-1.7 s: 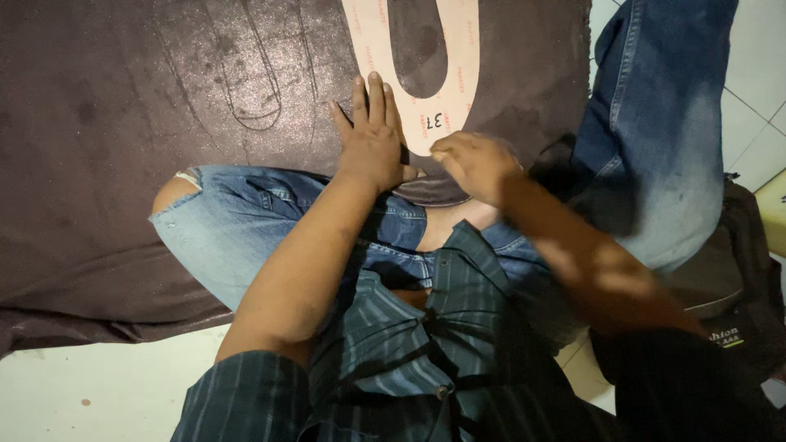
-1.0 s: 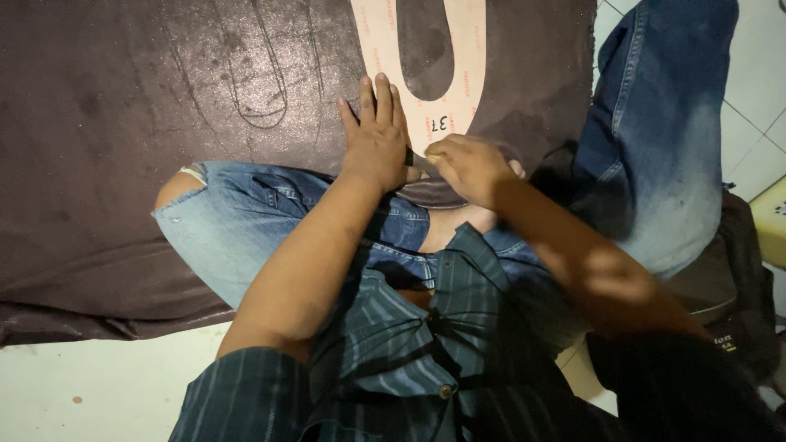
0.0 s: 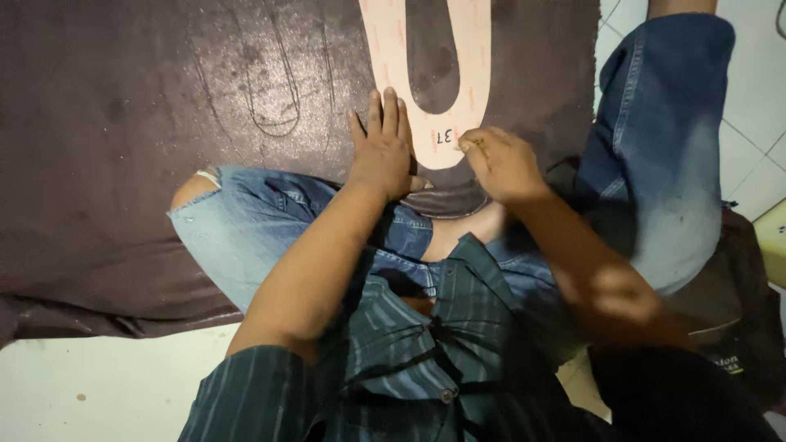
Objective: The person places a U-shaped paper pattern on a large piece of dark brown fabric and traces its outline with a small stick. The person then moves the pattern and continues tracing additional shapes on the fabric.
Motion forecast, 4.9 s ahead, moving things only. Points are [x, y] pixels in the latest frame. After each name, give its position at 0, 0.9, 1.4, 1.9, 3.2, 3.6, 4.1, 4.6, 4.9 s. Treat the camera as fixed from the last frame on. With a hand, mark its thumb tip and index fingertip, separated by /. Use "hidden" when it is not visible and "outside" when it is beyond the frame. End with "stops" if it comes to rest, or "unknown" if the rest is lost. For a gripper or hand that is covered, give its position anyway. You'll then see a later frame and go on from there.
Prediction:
thin yellow tracing stick: [467, 142] [433, 141] [411, 129] [405, 111] [407, 107] [399, 86] [386, 22] [400, 39] [393, 27]
left hand: [424, 189]/[396, 100] [438, 182]/[428, 144] [448, 191]/[441, 179] [472, 207]/[466, 178] [471, 228]/[465, 166] [488, 231]/[462, 155] [491, 240]/[455, 159] [480, 235]/[456, 160] [476, 243]/[456, 160]
right hand: [464, 147]/[464, 144] [440, 144]/[435, 137] [411, 133]/[410, 128] [406, 111]/[408, 107] [409, 101]/[410, 99] [402, 86]/[406, 90] [391, 23]/[394, 21] [401, 43]/[400, 45] [394, 23]/[397, 23]

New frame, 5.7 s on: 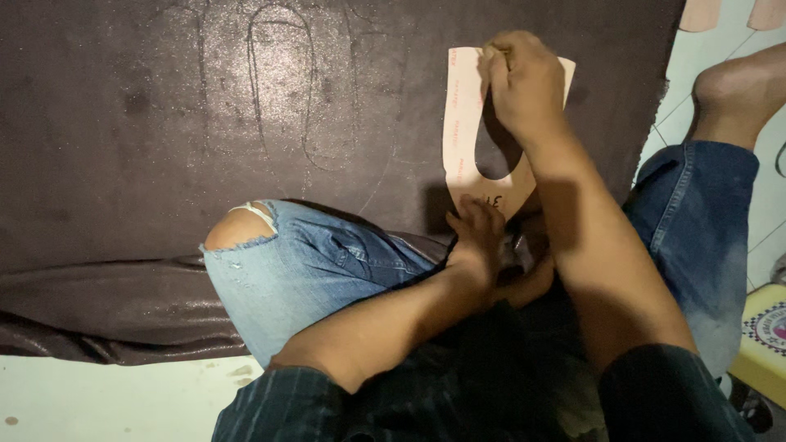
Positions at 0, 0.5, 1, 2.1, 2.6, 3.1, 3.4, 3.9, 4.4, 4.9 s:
thin yellow tracing stick: [494, 49] [511, 53] [501, 96] [527, 175] [528, 176] [552, 71] [560, 60] [589, 71] [539, 201] [492, 219]
left hand: [492, 293]/[487, 214] [497, 295]/[487, 211] [491, 293]/[487, 209] [478, 245]/[484, 207] [482, 257]/[485, 212] [490, 273]/[481, 209] [499, 281]/[497, 219] [488, 270]/[496, 215] [484, 254]/[488, 205] [455, 220]/[468, 196]
right hand: [496, 50]/[495, 48] [514, 48]/[516, 47] [497, 95]/[499, 94] [525, 179]/[525, 180] [531, 172]/[525, 175] [561, 67]/[554, 69] [566, 61]/[564, 61] [596, 72]/[591, 71] [539, 206]/[537, 200] [495, 224]/[489, 216]

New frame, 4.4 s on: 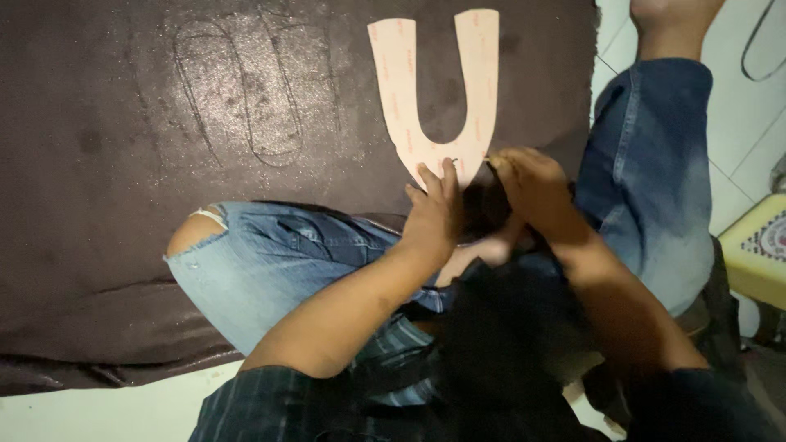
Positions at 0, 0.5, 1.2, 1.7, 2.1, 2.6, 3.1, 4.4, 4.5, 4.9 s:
U-shaped paper pattern marked 37: [445, 153] [445, 153] [445, 153] [445, 153] [445, 153] [445, 153] [445, 153] [352, 127] [356, 126] [361, 126]
thin yellow tracing stick: [495, 158] [456, 187] [439, 185] [462, 165] [426, 173] [408, 150] [417, 38] [468, 166] stops
left hand: [459, 224]/[453, 174] [421, 195]/[429, 169] [409, 198]/[418, 160] [425, 200]/[423, 181] [434, 212]/[428, 200] [436, 218]/[431, 195] [436, 211]/[433, 174] [307, 104]/[299, 97] [311, 104]/[302, 97] [318, 104]/[309, 95]
right hand: [496, 163]/[493, 158] [459, 190]/[454, 185] [440, 189]/[434, 184] [462, 170]/[458, 166] [423, 170]/[421, 168] [409, 149]/[408, 147] [421, 41]/[417, 45] [461, 171]/[462, 165] stops

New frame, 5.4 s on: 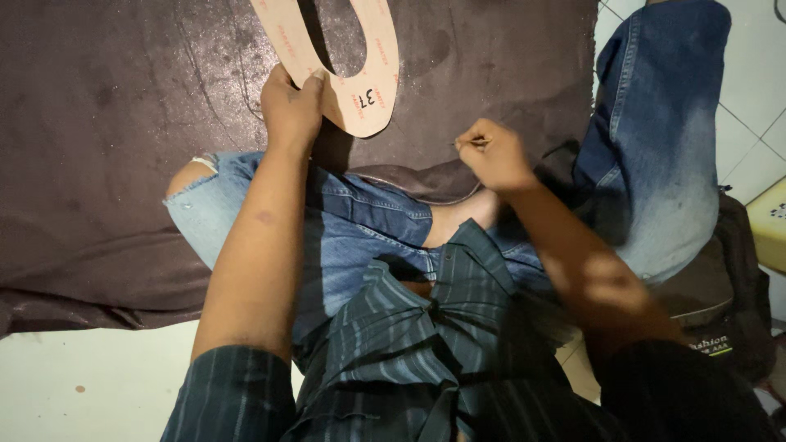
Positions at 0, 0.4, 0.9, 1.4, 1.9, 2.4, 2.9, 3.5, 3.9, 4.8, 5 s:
thin yellow tracing stick: [473, 142] [471, 146] [466, 144] [466, 148] [464, 149] [477, 140] [444, 169] [503, 132] [453, 204] [499, 187] [574, 133]
left hand: [319, 73]/[311, 64] [322, 75]/[314, 66] [321, 75]/[314, 64] [320, 76]/[313, 69] [323, 82]/[309, 77] [402, 151]/[401, 140] [405, 171]/[402, 175] [392, 178]/[399, 185] [321, 129]/[413, 106] [308, 124]/[414, 102] [460, 309]/[495, 288]
right hand: [461, 147]/[462, 144] [461, 148]/[463, 145] [457, 148]/[459, 146] [460, 151]/[464, 145] [458, 149]/[461, 143] [475, 139]/[476, 137] [425, 172]/[424, 165] [483, 138]/[482, 133] [425, 204]/[428, 194] [475, 188]/[474, 184] [557, 136]/[550, 133]

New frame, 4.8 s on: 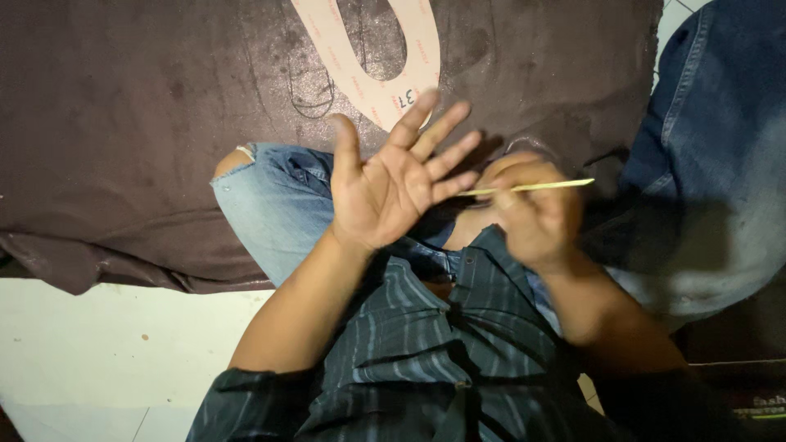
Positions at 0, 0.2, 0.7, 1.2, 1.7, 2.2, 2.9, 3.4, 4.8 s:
U-shaped paper pattern marked 37: [393, 93] [393, 93] [393, 93] [393, 93] [393, 93] [393, 93] [388, 121] [375, 112] [387, 104]
thin yellow tracing stick: [526, 187] [623, 131] [606, 118] [659, 103] [639, 107] [594, 113] [463, 59] outside outside
left hand: [333, 116]/[440, 95] [443, 302]/[498, 289] outside outside outside [456, 418]/[477, 397] [321, 58]/[310, 61] [315, 63]/[312, 54] [337, 59]/[336, 52]
right hand: [500, 186]/[499, 181] [604, 134]/[595, 131] [588, 118]/[580, 113] [642, 99]/[633, 98] [621, 104]/[619, 90] [582, 112]/[576, 106] [457, 55]/[441, 54] outside outside

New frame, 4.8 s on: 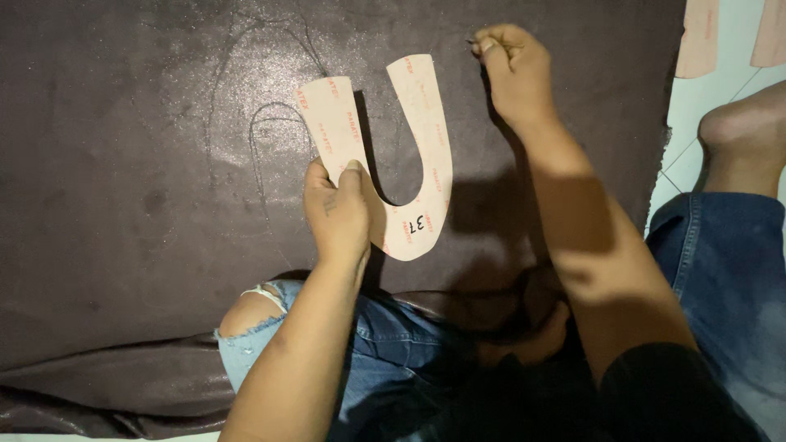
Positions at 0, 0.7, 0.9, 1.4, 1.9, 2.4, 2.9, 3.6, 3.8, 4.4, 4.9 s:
U-shaped paper pattern marked 37: [404, 219] [408, 218] [408, 218] [422, 227] [446, 262] [535, 163] [515, 143] [502, 153] stops
thin yellow tracing stick: [480, 42] [487, 48] [492, 46] [490, 195] [497, 217] [597, 153] hidden hidden hidden [350, 257] [353, 259]
large dark brown fabric: [282, 215] [282, 215] [282, 215] [282, 215] [327, 185] [364, 219] [299, 235] [251, 219] [269, 209] [271, 222] [279, 213]
left hand: [353, 166]/[349, 156] [358, 164]/[356, 152] [357, 165]/[354, 151] [373, 156]/[372, 135] [369, 218]/[360, 207] [433, 274]/[398, 238] [384, 329]/[359, 314] [346, 283]/[332, 276] [343, 258]/[327, 257] [306, 250]/[313, 267] [305, 248]/[312, 265]
right hand: [488, 41]/[479, 40] [492, 39]/[484, 44] [499, 40]/[490, 47] [475, 198]/[471, 190] [491, 231]/[498, 211] [578, 150]/[583, 136] [530, 147]/[522, 141] [397, 253]/[396, 254] [377, 232]/[370, 236] [353, 264]/[349, 258] [355, 263]/[350, 256]

